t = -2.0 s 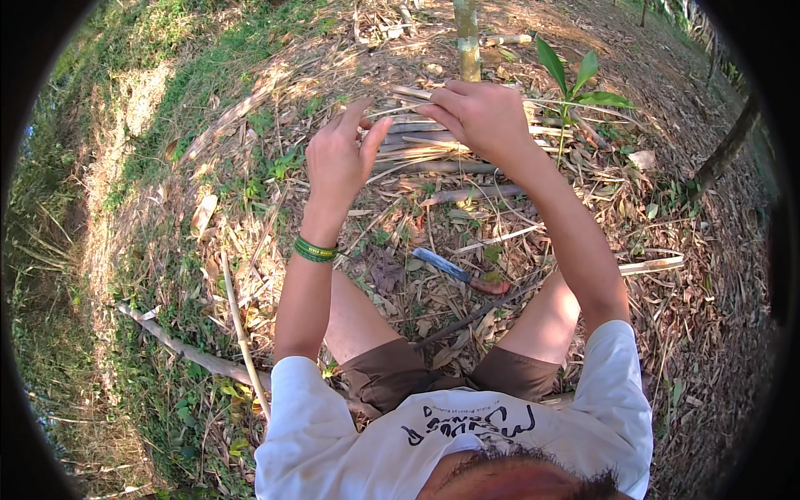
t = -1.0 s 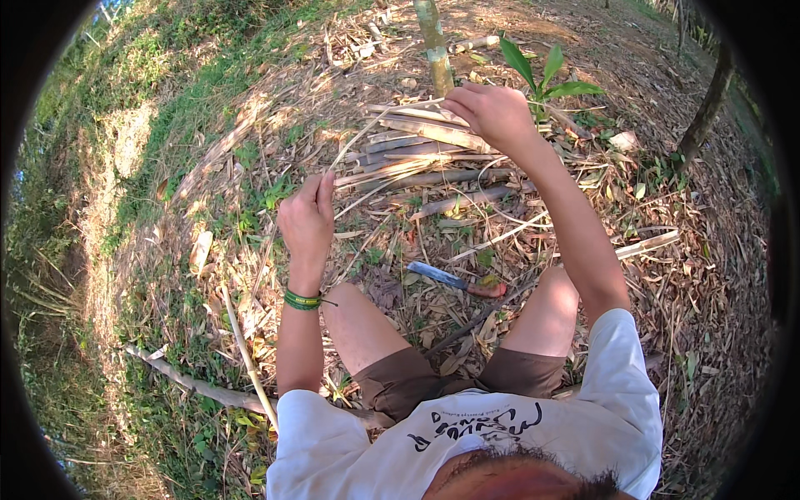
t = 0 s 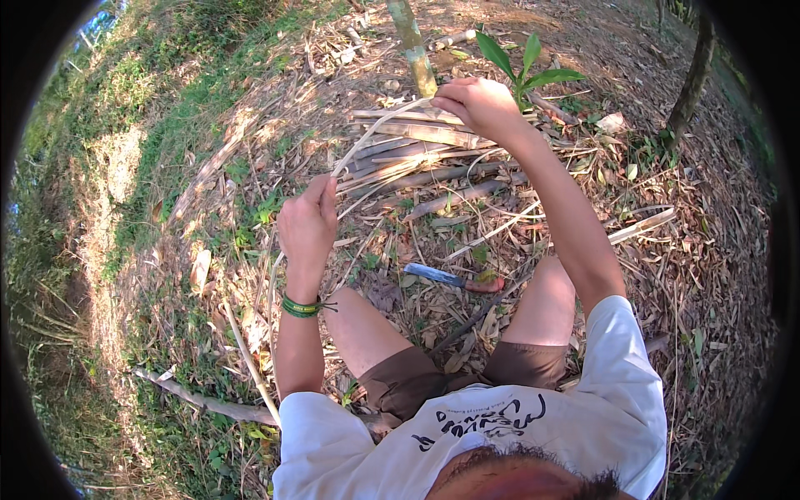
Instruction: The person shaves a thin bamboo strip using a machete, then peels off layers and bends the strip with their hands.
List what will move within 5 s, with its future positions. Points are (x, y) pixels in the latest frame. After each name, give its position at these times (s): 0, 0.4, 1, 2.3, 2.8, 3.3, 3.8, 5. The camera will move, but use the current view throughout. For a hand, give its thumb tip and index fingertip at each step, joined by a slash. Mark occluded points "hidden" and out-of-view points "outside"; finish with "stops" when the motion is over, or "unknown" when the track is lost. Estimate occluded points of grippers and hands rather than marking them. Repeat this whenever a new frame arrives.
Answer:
long thin bamboo strip: (375, 125) (376, 129) (367, 158) (368, 157) (365, 149) (364, 158) (358, 142) (370, 159)
left hand: (333, 182)/(330, 185) (331, 188)/(328, 191) (348, 184)/(342, 186) (363, 164)/(356, 172) (342, 173)/(336, 176) (355, 167)/(348, 177) (339, 169)/(331, 169) (348, 182)/(340, 192)
right hand: (436, 102)/(444, 99) (440, 98)/(453, 101) (407, 151)/(407, 129) (390, 157)/(391, 152) (396, 140)/(402, 131) (374, 159)/(391, 153) (387, 134)/(402, 134) (387, 151)/(394, 143)

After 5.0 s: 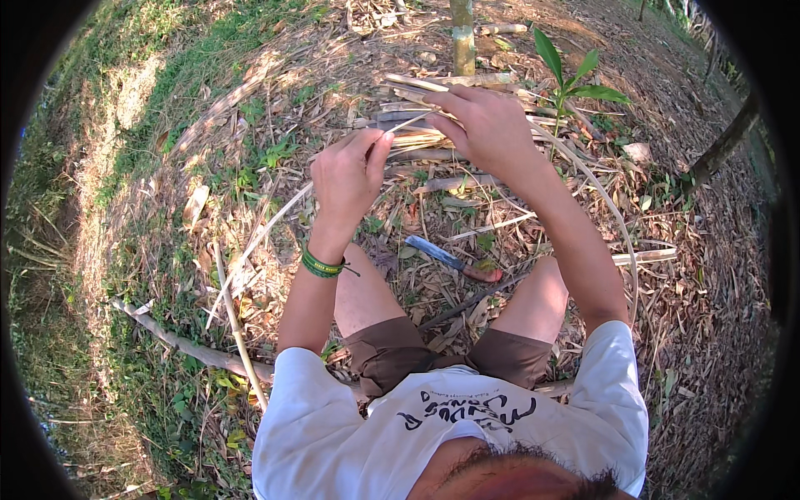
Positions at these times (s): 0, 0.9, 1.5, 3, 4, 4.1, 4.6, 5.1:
left hand: (386, 136)/(375, 145) (372, 142)/(360, 146) (386, 130)/(373, 137) (371, 125)/(362, 133) (372, 137)/(362, 146) (370, 133)/(361, 143) (364, 146)/(354, 157) (359, 151)/(355, 156)
right hand: (435, 114)/(443, 109) (447, 109)/(448, 103) (426, 123)/(434, 121) (418, 121)/(429, 117) (422, 114)/(440, 114) (415, 121)/(433, 120) (432, 114)/(445, 114) (429, 136)/(442, 126)

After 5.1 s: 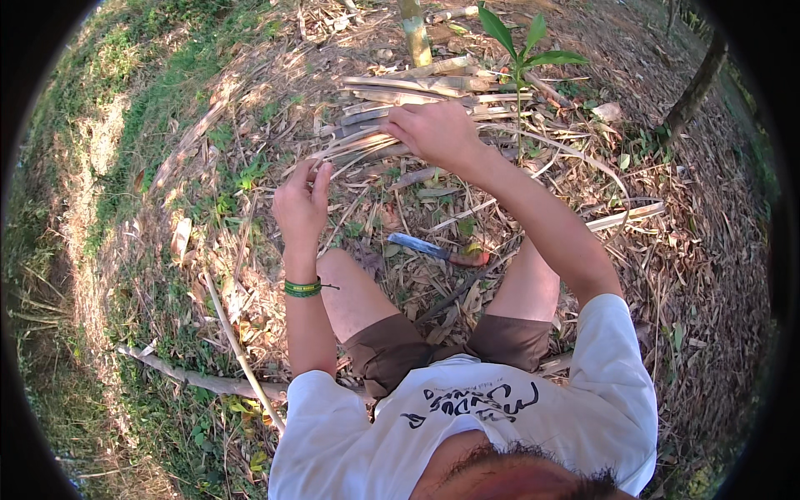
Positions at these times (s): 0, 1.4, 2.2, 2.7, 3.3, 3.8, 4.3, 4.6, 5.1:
long thin bamboo strip: (372, 131) (357, 132) (401, 171) (260, 171) (260, 212) (284, 234) (292, 244) (303, 256) (274, 253)
machete with reddish handle: (436, 251) (436, 251) (436, 251) (436, 251) (436, 251) (436, 251) (436, 251) (439, 255) (418, 212)
short thin bamboo strip: (488, 204) (488, 204) (488, 204) (488, 204) (538, 241) (686, 266) (597, 247) stops
left hand: (318, 161)/(317, 167) (211, 246)/(208, 259) (172, 286)/(164, 312) (167, 333)/(169, 361) (220, 356)/(227, 377) (267, 364)/(268, 376) (311, 379)/(312, 381) (330, 398)/(336, 401) (275, 440)/(277, 450)
right hand: (383, 133)/(394, 121) (542, 142)/(554, 147) (565, 169)/(584, 175) (520, 196)/(521, 172) (567, 249)/(574, 251) (699, 301)/(714, 302) (471, 247)/(471, 236) (465, 275)/(467, 262) (440, 229)/(451, 232)

